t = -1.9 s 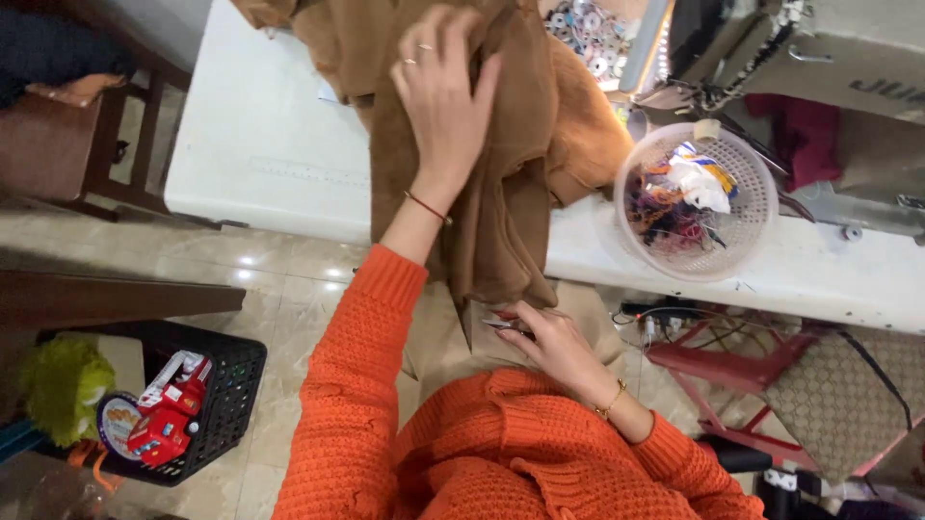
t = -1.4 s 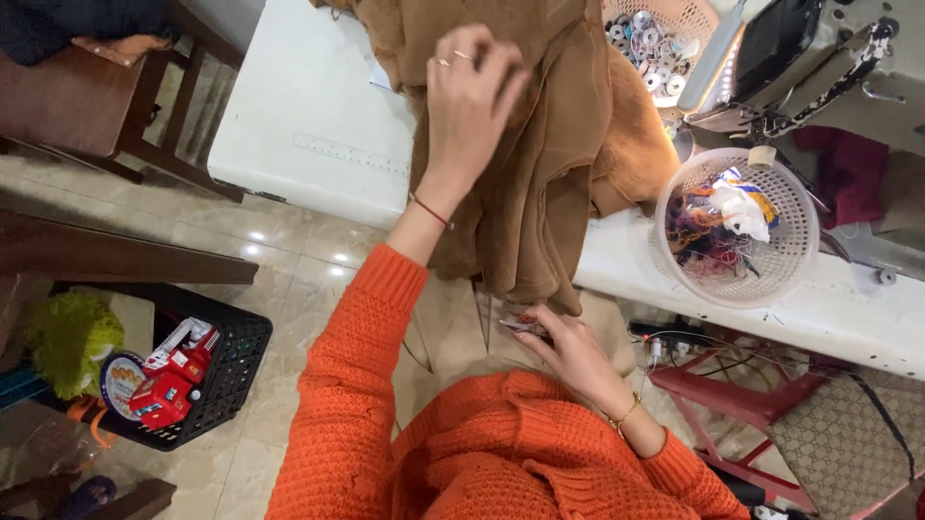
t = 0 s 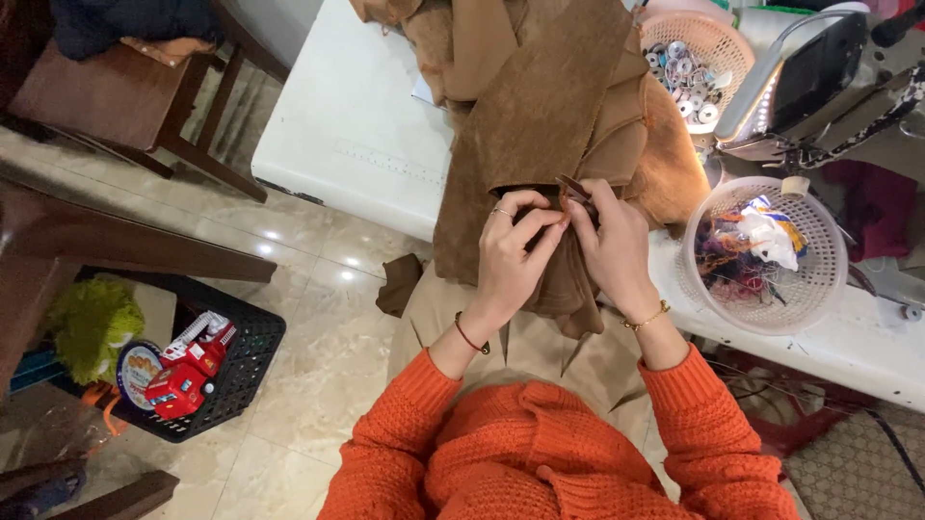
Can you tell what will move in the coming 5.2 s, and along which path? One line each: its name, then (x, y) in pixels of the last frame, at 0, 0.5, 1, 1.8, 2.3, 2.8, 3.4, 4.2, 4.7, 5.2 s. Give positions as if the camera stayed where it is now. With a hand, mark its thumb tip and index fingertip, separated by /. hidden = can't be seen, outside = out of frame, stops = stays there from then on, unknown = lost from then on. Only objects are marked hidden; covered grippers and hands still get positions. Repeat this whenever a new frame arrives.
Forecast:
small metal thread snips: (575, 194) (577, 196) (602, 203) (609, 262) (600, 276) (639, 276) (644, 273) (634, 228) (635, 250) (635, 270)
large brown suede garment: (546, 101) (553, 102) (558, 101) (575, 88) (541, 91) (606, 57) stops
smaller brown suede fabric piece: hidden hidden hidden hidden hidden (544, 143) (538, 148) (548, 165) (556, 163) (558, 163)
left hand: (561, 221)/(561, 221) (565, 226)/(565, 226) (592, 235)/(591, 233) (685, 100)/(682, 88) (600, 77)/(578, 62) (581, 199)/(574, 192) (624, 184)/(624, 190) (626, 204)/(615, 212) (699, 221)/(689, 217) (717, 218)/(737, 191)
right hand: (567, 202)/(573, 190) (568, 200)/(573, 191) (590, 211)/(597, 199) (598, 268)/(602, 259) (586, 279)/(589, 271) (620, 265)/(627, 260) (626, 269)/(632, 262) (630, 233)/(633, 236) (617, 265)/(622, 258) (622, 271)/(634, 259)

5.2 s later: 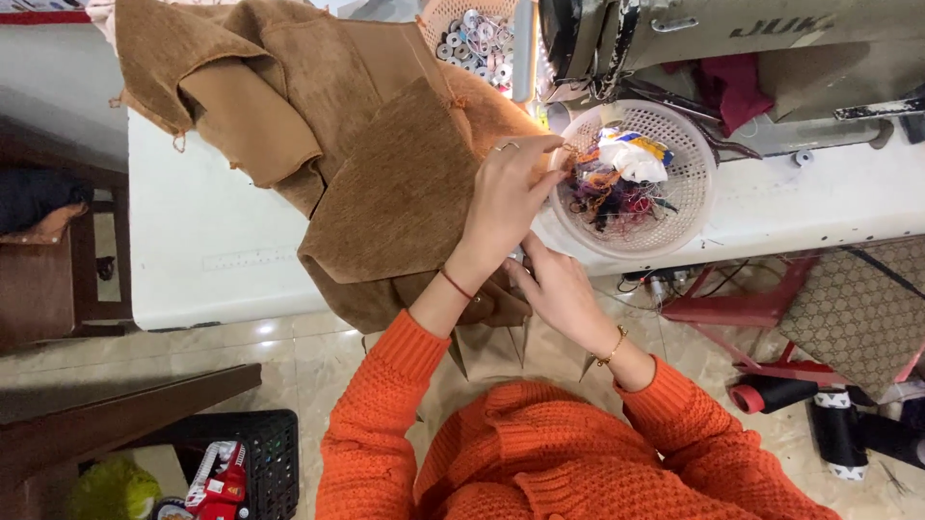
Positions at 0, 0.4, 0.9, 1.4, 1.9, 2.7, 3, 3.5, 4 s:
small metal thread snips: (520, 257) (516, 258) (510, 259) (518, 247) (520, 248) (509, 228) (509, 229) (511, 224) hidden
smaller brown suede fabric piece: (393, 195) (393, 195) (393, 195) (395, 238) (393, 239) stops
left hand: (564, 177)/(567, 145) (598, 173)/(592, 170) (547, 148)/(538, 129) (446, 209)/(441, 199) (473, 192)/(469, 178) (481, 204)/(493, 203) (486, 212)/(499, 207) (486, 205)/(498, 205) (585, 177)/(608, 164)
right hand: (506, 266)/(517, 245) (516, 275)/(521, 268) (499, 272)/(511, 261) (504, 261)/(513, 248) (506, 258)/(515, 250) (496, 234)/(504, 232) (493, 233)/(499, 231) (500, 228)/(503, 234) (522, 250)/(514, 240)

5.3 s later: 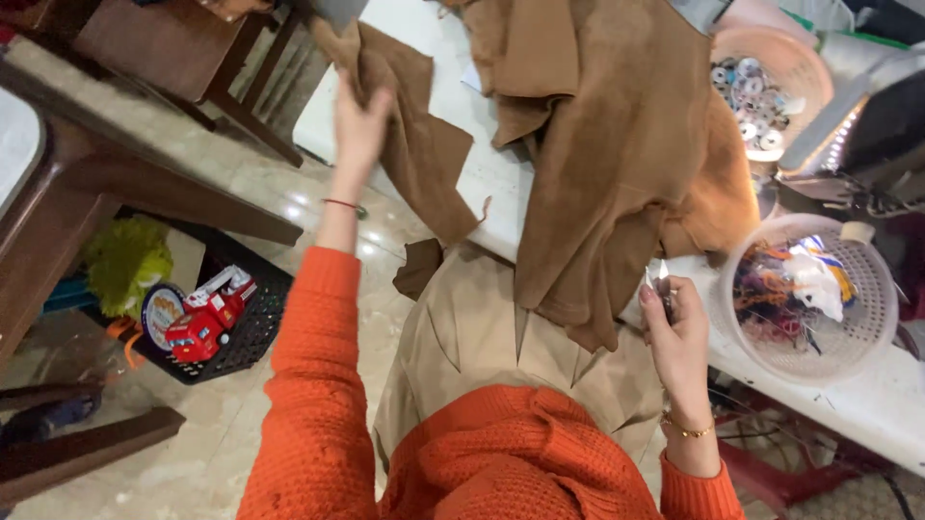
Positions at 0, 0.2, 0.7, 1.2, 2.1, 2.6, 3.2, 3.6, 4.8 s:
small metal thread snips: (661, 287) (655, 286) (600, 290) (558, 291) (614, 309) (639, 308) (679, 308) (699, 290) (798, 405)
smaller brown suede fabric piece: (412, 137) (412, 130) (375, 121) (380, 121) (579, 162) (571, 169) (588, 175) (595, 180) (619, 193)
left hand: (382, 84)/(341, 58) (423, 119)/(389, 84) (479, 208)/(476, 212) (416, 161)/(403, 146) (692, 169)/(703, 140) (659, 231)/(672, 200) (693, 234)/(687, 240) (701, 247)/(700, 255) (792, 290)/(780, 281)
right hand: (647, 286)/(652, 299) (640, 287)/(647, 300) (582, 292)/(587, 287) (539, 296)/(545, 289) (598, 311)/(601, 313) (619, 307)/(623, 305) (665, 306)/(669, 302) (681, 284)/(678, 285) (833, 415)/(847, 373)

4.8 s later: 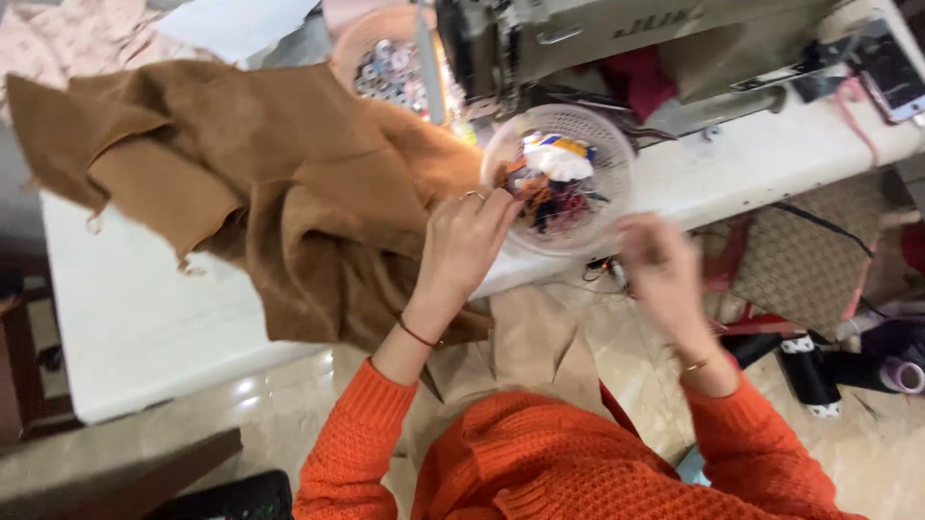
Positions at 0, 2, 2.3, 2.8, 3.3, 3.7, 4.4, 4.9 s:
small metal thread snips: (607, 269) (714, 180) (598, 236) (542, 281) (533, 274) (524, 286) (422, 297) (333, 308)
large brown suede garment: (311, 144) (311, 144) (311, 144) (311, 144) (311, 144) (305, 208) (273, 194) (286, 202)
smaller brown suede fabric piece: (340, 253) (323, 242) (314, 276) (59, 359) (159, 314) stops
left hand: (517, 206)/(509, 204) (329, 270)/(278, 262) (229, 319)/(235, 318) outside (169, 283)/(184, 274) (26, 212)/(63, 184) (250, 236)/(264, 231) (321, 344)/(321, 339)
right hand: (631, 255)/(611, 220) (726, 173)/(697, 166) (595, 211)/(580, 187) (528, 261)/(520, 236) (519, 259)/(511, 241) (508, 274)/(498, 252) (486, 287)/(471, 265) (335, 322)/(329, 298)

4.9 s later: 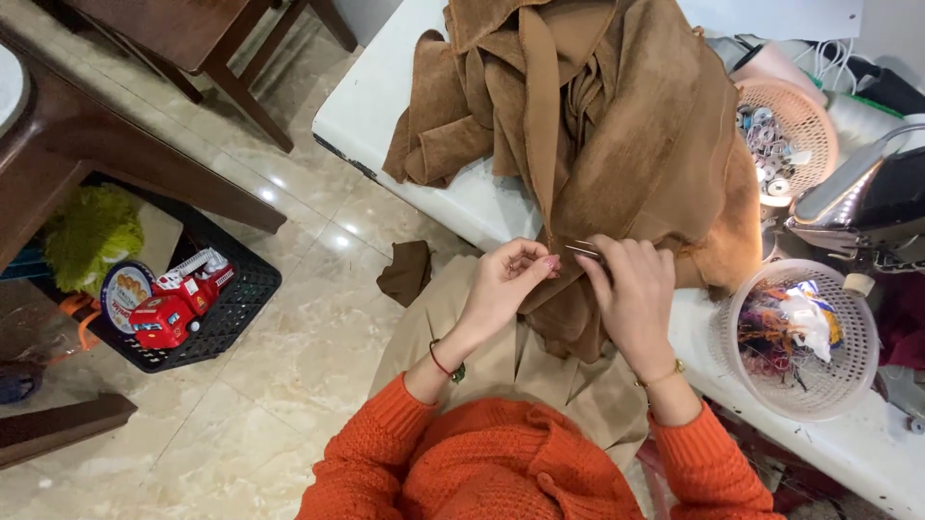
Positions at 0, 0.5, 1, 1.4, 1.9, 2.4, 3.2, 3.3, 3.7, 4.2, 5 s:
small metal thread snips: (587, 250) (550, 248) (622, 291) (641, 345) (640, 346) (646, 278) (598, 224) (596, 228) (589, 225) (605, 272) (628, 339)
large brown suede garment: (643, 152) (641, 153) (657, 149) (647, 171) (661, 166) (657, 171) (658, 168) (658, 171) (655, 169) (657, 172) (670, 177)
left hand: (552, 263)/(552, 259) (550, 264)/(548, 261) (637, 193)/(628, 191) (703, 28)/(709, 27) (760, 48)/(769, 49) (602, 217)/(598, 213) (583, 232)/(575, 231) (579, 230)/(571, 231) (578, 235)/(569, 236) (631, 258)/(626, 257) (809, 306)/(848, 291)
right hand: (576, 260)/(592, 241) (549, 255)/(557, 245) (609, 292)/(616, 281) (626, 348)/(635, 330) (624, 349)/(630, 332) (633, 281)/(646, 260) (597, 231)/(610, 221) (598, 237)/(610, 228) (586, 233)/(600, 225) (607, 275)/(618, 274) (624, 348)/(636, 341)

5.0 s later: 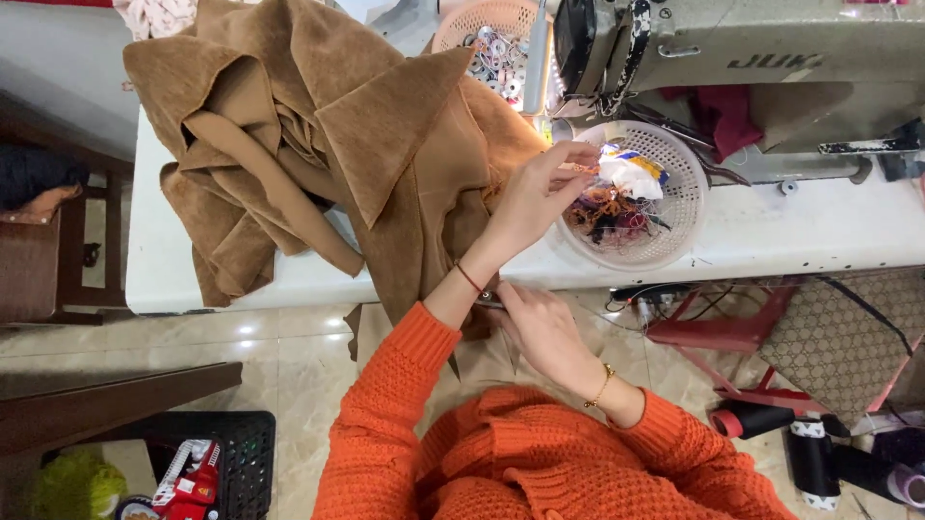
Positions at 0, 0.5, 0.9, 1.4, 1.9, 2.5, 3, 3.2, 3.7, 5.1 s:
small metal thread snips: (491, 300) (491, 300) (492, 306) (508, 280) (468, 203) (481, 240) (490, 266) (493, 276) (496, 279) (491, 247)
large brown suede garment: (405, 159) (405, 159) (403, 162) (394, 164) (391, 164) (390, 159) (402, 153) (399, 153) (395, 158) (396, 177)
left hand: (586, 181)/(601, 149) (519, 182)/(532, 168) (476, 186)/(496, 173) (454, 177)/(461, 171) (437, 200)/(444, 206) (491, 203)/(490, 202) (573, 188)/(587, 168) (503, 111)/(508, 93) (471, 118)/(479, 117) (476, 251)/(477, 252)
right hand: (492, 311)/(500, 296) (490, 313)/(496, 296) (491, 317)/(496, 298) (494, 291)/(500, 270) (466, 213)/(479, 199) (496, 223)/(499, 214) (511, 292)/(512, 285) (497, 287)/(506, 280) (497, 294)/(506, 283) (492, 257)/(501, 251)

